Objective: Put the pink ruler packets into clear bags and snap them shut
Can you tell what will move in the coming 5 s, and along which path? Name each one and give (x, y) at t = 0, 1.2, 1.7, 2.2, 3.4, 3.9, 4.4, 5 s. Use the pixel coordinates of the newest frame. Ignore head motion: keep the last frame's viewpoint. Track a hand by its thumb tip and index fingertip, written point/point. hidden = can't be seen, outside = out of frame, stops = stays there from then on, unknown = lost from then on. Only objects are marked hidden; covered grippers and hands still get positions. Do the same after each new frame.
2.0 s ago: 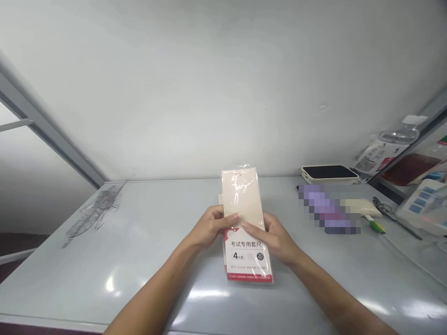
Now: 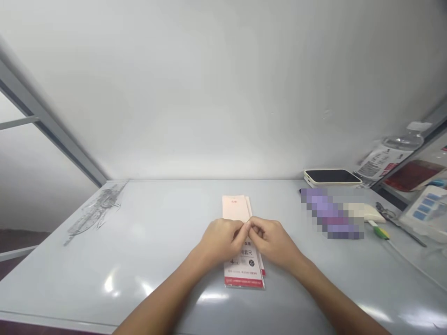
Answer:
pink ruler packet: (240, 238) (257, 226) (251, 235) (248, 235) (251, 235) (256, 225) (267, 228) (226, 211)
clear snap bag: (240, 237) (257, 224) (252, 236) (249, 235) (251, 234) (254, 223) (260, 225) (275, 221)
left hand: (248, 225)/(240, 245) (242, 224)/(244, 217) (241, 232)/(240, 241) (239, 230)/(237, 242) (238, 230)/(238, 241) (233, 213)/(235, 219) (237, 212)/(242, 215) (213, 199)/(211, 210)
right hand: (248, 227)/(254, 240) (249, 220)/(246, 230) (250, 227)/(252, 243) (247, 229)/(258, 250) (247, 227)/(257, 248) (248, 219)/(245, 232) (251, 215)/(243, 214) (264, 208)/(265, 213)

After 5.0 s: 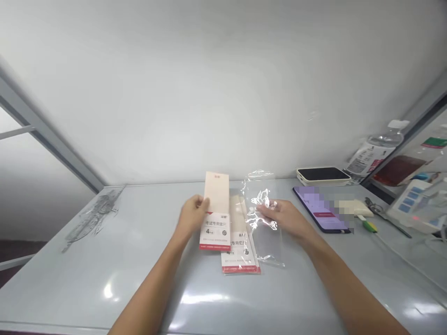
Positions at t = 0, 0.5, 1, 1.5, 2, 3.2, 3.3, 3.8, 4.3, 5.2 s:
pink ruler packet: (217, 211) (203, 224) (202, 216) stops
pink ruler packet: (238, 233) (238, 233) (234, 231) (229, 222) (247, 226) (247, 230) (247, 230) (249, 226) (248, 227) (247, 216)
clear snap bag: (265, 219) (276, 222) (295, 240) (295, 240) (295, 240) (295, 240) (295, 240) (295, 240) (295, 240) hidden
clear snap bag: (239, 233) (239, 233) (234, 232) (230, 221) (247, 226) (247, 228) (248, 228) (249, 224) (247, 225) (247, 214)
left hand: (208, 201)/(207, 211) (209, 209)/(203, 213) (221, 221)/(220, 228) (221, 213)/(220, 220) (234, 221)/(237, 227) (233, 229)/(229, 242) (234, 230)/(228, 241) (235, 224)/(234, 238) (236, 224)/(234, 240) (224, 212)/(224, 210)
right hand: (258, 208)/(259, 212) (272, 213)/(280, 209) (267, 208)/(276, 201) (240, 216)/(240, 215) (242, 219)/(244, 231) (243, 226)/(262, 239) (243, 227)/(262, 239) (245, 222)/(256, 237) (244, 223)/(260, 237) (243, 214)/(240, 220)

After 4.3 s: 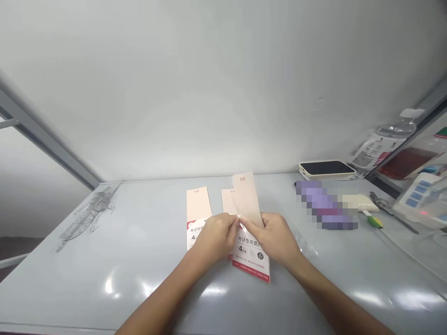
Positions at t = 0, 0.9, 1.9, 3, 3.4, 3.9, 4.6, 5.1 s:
pink ruler packet: (249, 225) (248, 214) (202, 219) stops
pink ruler packet: (228, 203) (228, 203) (228, 203) (249, 224) (248, 230) (250, 232) (249, 240) (253, 238)
clear snap bag: (249, 224) (249, 212) (282, 222) (283, 226) stops
clear snap bag: hidden hidden (239, 223) (250, 224) (249, 230) (251, 232) (250, 240) (253, 237)
left hand: (236, 221)/(234, 238) (223, 208)/(223, 207) (194, 204)/(190, 213) (236, 218)/(231, 228) (237, 223)/(234, 232) (232, 232)/(233, 240) (236, 232)/(230, 247) (236, 233)/(227, 247)
right hand: (244, 220)/(262, 234) (244, 212)/(240, 217) (267, 203)/(273, 198) (244, 216)/(241, 222) (242, 224)/(244, 235) (248, 227)/(254, 238) (245, 235)/(256, 248) (248, 233)/(255, 245)

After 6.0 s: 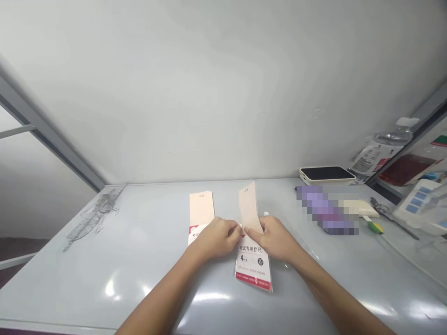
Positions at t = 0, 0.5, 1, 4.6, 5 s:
pink ruler packet: (251, 235) (253, 235) (249, 234) (245, 227) (219, 201)
clear snap bag: (252, 235) (253, 235) (250, 234) (262, 213) (257, 210)
left hand: (238, 229)/(230, 243) (239, 231)/(233, 247) (238, 227)/(233, 243) (244, 218)/(252, 228) (220, 198)/(218, 194)
right hand: (247, 229)/(257, 241) (248, 231)/(256, 243) (245, 231)/(259, 243) (254, 213)/(267, 220) (260, 214)/(257, 206)

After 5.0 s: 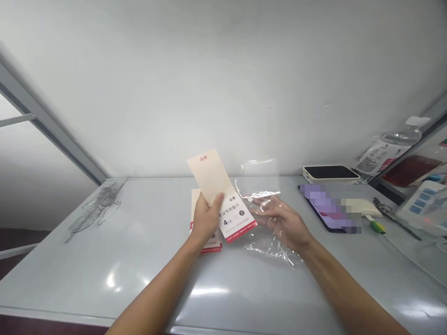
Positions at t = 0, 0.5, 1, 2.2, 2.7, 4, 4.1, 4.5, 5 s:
pink ruler packet: (221, 196) (213, 189) (234, 207) (232, 213) (230, 210) (244, 207) (243, 208) (252, 213) (251, 214)
clear snap bag: (261, 207) (266, 201) (259, 206) (257, 209) (259, 206) (261, 205) (259, 206) (253, 213) (251, 212)
left hand: (223, 194)/(220, 190) (218, 191)/(216, 190) (236, 204)/(236, 203) (236, 208)/(238, 201) (234, 208)/(234, 211) (235, 203)/(239, 220) (232, 201)/(240, 218) (242, 211)/(237, 211) (247, 223)/(248, 207)
right hand: (263, 210)/(260, 202) (270, 203)/(257, 186) (261, 201)/(246, 189) (261, 198)/(249, 191) (262, 199)/(257, 185) (262, 200)/(254, 197) (262, 200)/(255, 200) (256, 205)/(246, 204) (249, 210)/(242, 212)

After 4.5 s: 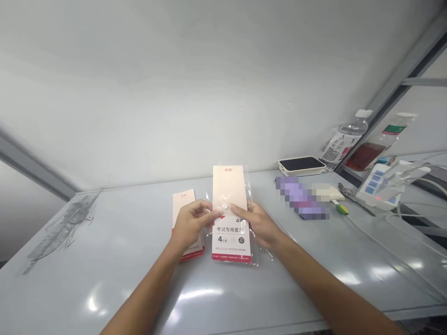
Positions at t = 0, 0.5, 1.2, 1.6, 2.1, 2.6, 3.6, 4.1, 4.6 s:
pink ruler packet: (186, 221) (186, 221) (186, 221) (186, 221) (186, 221) (186, 217) (227, 236) (218, 217) (207, 206)
clear snap bag: (262, 239) (262, 239) (262, 239) (262, 239) (262, 239) (272, 227) (258, 208) (248, 219) (243, 220)
clear snap bag: (232, 213) (231, 212) (231, 219) (225, 215) stops
left hand: (220, 213)/(216, 213) (226, 223)/(227, 208) (224, 217)/(229, 217) (221, 211)/(219, 219) (192, 219)/(173, 219) (192, 208)/(184, 207) (229, 225)/(232, 221) (215, 208)/(217, 203) (204, 200)/(204, 198)
right hand: (233, 205)/(225, 205) (227, 211)/(222, 213) (230, 213)/(227, 226) (228, 212)/(225, 213) (244, 203)/(249, 200) (253, 209)/(268, 201) (252, 193)/(246, 182) (251, 190)/(237, 188) (256, 185)/(238, 184)

